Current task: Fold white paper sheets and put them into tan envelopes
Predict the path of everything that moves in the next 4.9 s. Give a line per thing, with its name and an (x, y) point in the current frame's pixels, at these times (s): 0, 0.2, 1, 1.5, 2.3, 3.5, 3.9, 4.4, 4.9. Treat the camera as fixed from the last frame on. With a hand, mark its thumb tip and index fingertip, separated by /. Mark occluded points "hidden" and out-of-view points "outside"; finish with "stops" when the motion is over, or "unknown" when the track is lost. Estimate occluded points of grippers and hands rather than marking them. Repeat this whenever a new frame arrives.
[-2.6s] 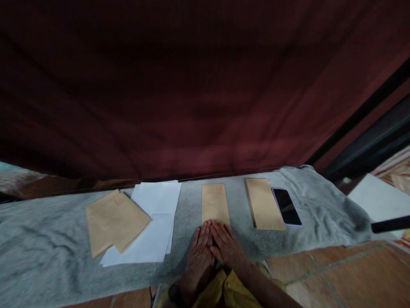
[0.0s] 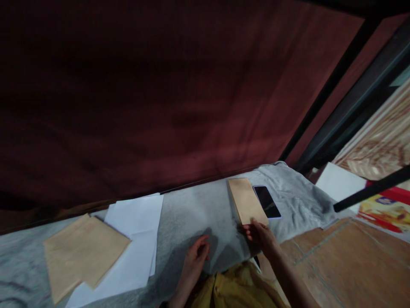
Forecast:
white paper sheet: (137, 234) (137, 234) (129, 242) (140, 242) (194, 225) stops
left hand: (209, 245)/(209, 239) (208, 246)/(209, 239) (152, 257)/(148, 248) (163, 249)/(167, 247) (194, 248)/(187, 231) (196, 248)/(189, 230) (217, 244)/(207, 224) (201, 245)/(192, 228) (200, 246)/(192, 228)
right hand: (249, 219)/(247, 226) (251, 220)/(248, 228) (229, 244)/(222, 238) (227, 241)/(221, 236) (219, 225)/(218, 219) (212, 232)/(210, 217) (215, 232)/(210, 218) (214, 231)/(212, 217) (200, 236)/(198, 222)

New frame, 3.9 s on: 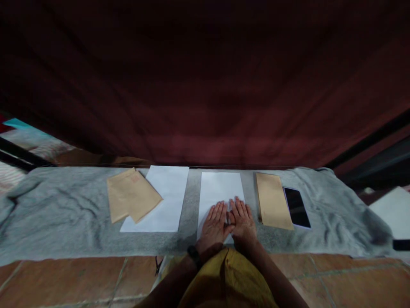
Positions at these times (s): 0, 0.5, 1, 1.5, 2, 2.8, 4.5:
left hand: (233, 227)/(227, 206) (218, 222)/(212, 205) (217, 222)/(213, 205) (216, 221)/(213, 204) (215, 221)/(212, 204) (228, 195)/(225, 183) (214, 187)/(210, 177)
right hand: (233, 216)/(231, 202) (232, 215)/(232, 202) (219, 215)/(218, 202) (234, 204)/(237, 193) (217, 191)/(218, 182) (228, 187)/(228, 178) unknown

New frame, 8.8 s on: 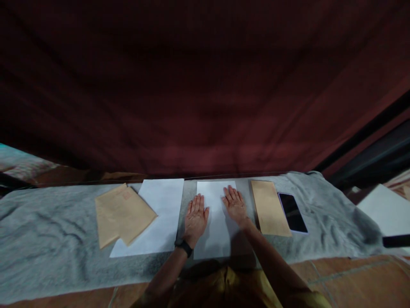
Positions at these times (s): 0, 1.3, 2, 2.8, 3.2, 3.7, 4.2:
left hand: (206, 209)/(203, 197) (212, 201)/(207, 190) (208, 195)/(204, 186) (212, 209)/(211, 195) (213, 228)/(216, 212) (210, 227)/(209, 211) (210, 226)/(210, 210)
right hand: (224, 199)/(225, 189) (221, 192)/(221, 184) (221, 193)/(223, 184) (224, 204)/(225, 193) (221, 222)/(220, 209) (232, 222)/(234, 208) (225, 229)/(228, 213)

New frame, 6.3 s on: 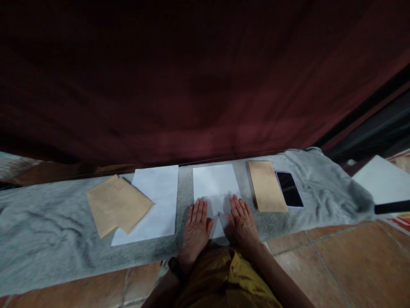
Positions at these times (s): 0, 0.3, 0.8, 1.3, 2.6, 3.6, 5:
left hand: (210, 220)/(208, 203) (213, 218)/(217, 202) (209, 214)/(206, 199) (208, 210)/(206, 195) (214, 191)/(213, 179) (203, 178)/(200, 169) (197, 228)/(204, 226)
right hand: (230, 216)/(230, 200) (221, 216)/(219, 201) (229, 210)/(228, 197) (230, 207)/(232, 193) (225, 189)/(226, 179) (219, 185)/(218, 176) (243, 212)/(236, 203)

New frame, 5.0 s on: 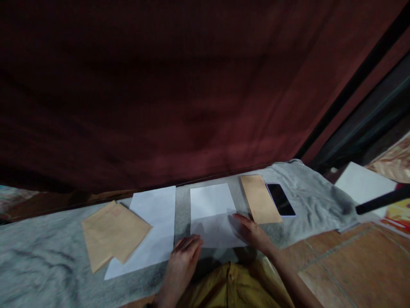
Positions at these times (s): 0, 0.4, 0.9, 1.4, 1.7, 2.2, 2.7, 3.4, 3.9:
white paper sheet: (214, 215) (214, 215) (210, 210) (210, 213) (212, 211) (211, 208) (210, 211) (214, 209) (209, 207)
left hand: (197, 246)/(204, 244) (195, 223)/(195, 222) (193, 222)/(182, 208) (191, 225)/(190, 211) (206, 224)/(207, 211) (210, 228)/(211, 212) (196, 229)/(192, 215) (215, 218)/(213, 204) (210, 221)/(213, 206)
right hand: (241, 227)/(233, 218) (238, 224)/(232, 219) (234, 216)/(233, 213) (234, 216)/(233, 208) (231, 215)/(229, 206) (218, 224)/(216, 211) (230, 224)/(231, 210) (229, 224)/(231, 210) (210, 210)/(208, 202)

